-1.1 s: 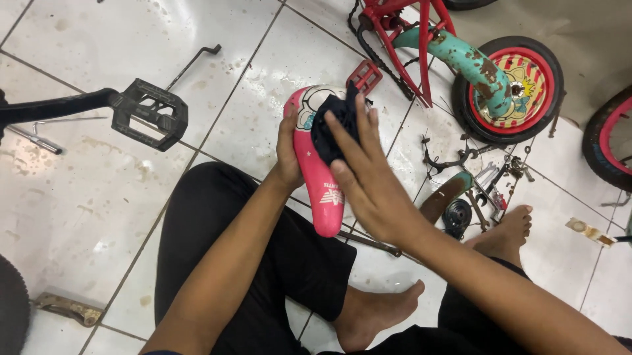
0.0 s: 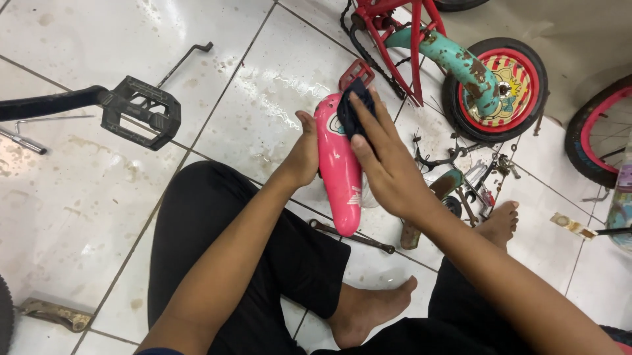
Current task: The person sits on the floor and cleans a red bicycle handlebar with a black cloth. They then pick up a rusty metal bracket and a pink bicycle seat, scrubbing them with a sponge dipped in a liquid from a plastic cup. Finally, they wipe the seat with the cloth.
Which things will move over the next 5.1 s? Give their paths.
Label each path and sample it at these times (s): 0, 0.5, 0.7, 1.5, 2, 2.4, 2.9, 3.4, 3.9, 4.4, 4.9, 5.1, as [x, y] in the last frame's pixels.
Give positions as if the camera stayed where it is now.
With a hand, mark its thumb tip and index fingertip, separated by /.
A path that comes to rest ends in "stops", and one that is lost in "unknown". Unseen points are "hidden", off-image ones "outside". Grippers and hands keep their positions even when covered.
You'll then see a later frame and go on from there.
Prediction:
pink bicycle seat: [341, 158] [348, 165] [342, 156] [336, 149] [332, 144] [345, 160] [326, 140] [334, 153] [340, 156] [332, 144] [318, 134] [299, 120]
black cloth: [354, 108] [349, 112] [341, 126] [336, 121] [328, 121] [338, 109] [322, 130] [329, 113] [339, 102] [340, 112] [328, 125] [318, 148]
left hand: [298, 121]/[341, 115] [328, 145]/[344, 157] [324, 146]/[341, 148] [310, 129]/[333, 141] [296, 123]/[328, 120] [314, 130]/[345, 115] [293, 123]/[310, 131] [320, 146]/[329, 152] [312, 133]/[339, 143] [303, 117]/[331, 137] [286, 112]/[316, 126] [255, 100]/[296, 94]
right hand: [356, 139]/[350, 97] [351, 138]/[344, 98] [337, 162]/[328, 122] [335, 161]/[325, 122] [328, 158]/[316, 123] [341, 136]/[328, 104] [326, 170]/[312, 135] [320, 148]/[319, 104] [336, 125]/[332, 92] [338, 148]/[330, 111] [333, 168]/[317, 129] [326, 184]/[310, 151]

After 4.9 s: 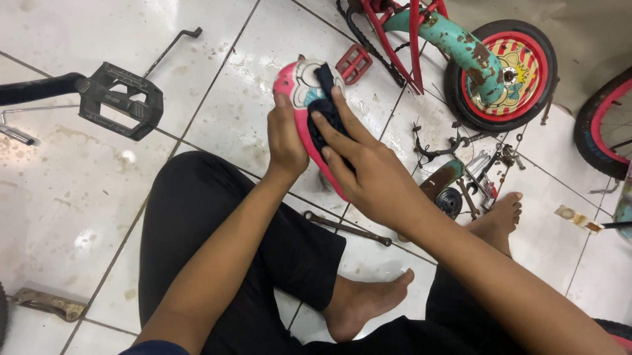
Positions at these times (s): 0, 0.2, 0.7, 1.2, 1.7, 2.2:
pink bicycle seat: [316, 123] [297, 109] [324, 134] [332, 134] [324, 124] [323, 124]
black cloth: [326, 113] [316, 138] [332, 111] [344, 112] [335, 129] [334, 130]
left hand: [282, 100]/[314, 115] [249, 88]/[293, 81] [287, 112]/[322, 111] [301, 104]/[324, 132] [289, 98]/[324, 113] [288, 98]/[323, 114]
right hand: [331, 159]/[315, 118] [324, 175]/[307, 140] [330, 150]/[324, 112] [341, 148]/[334, 110] [334, 168]/[322, 134] [334, 169]/[322, 134]

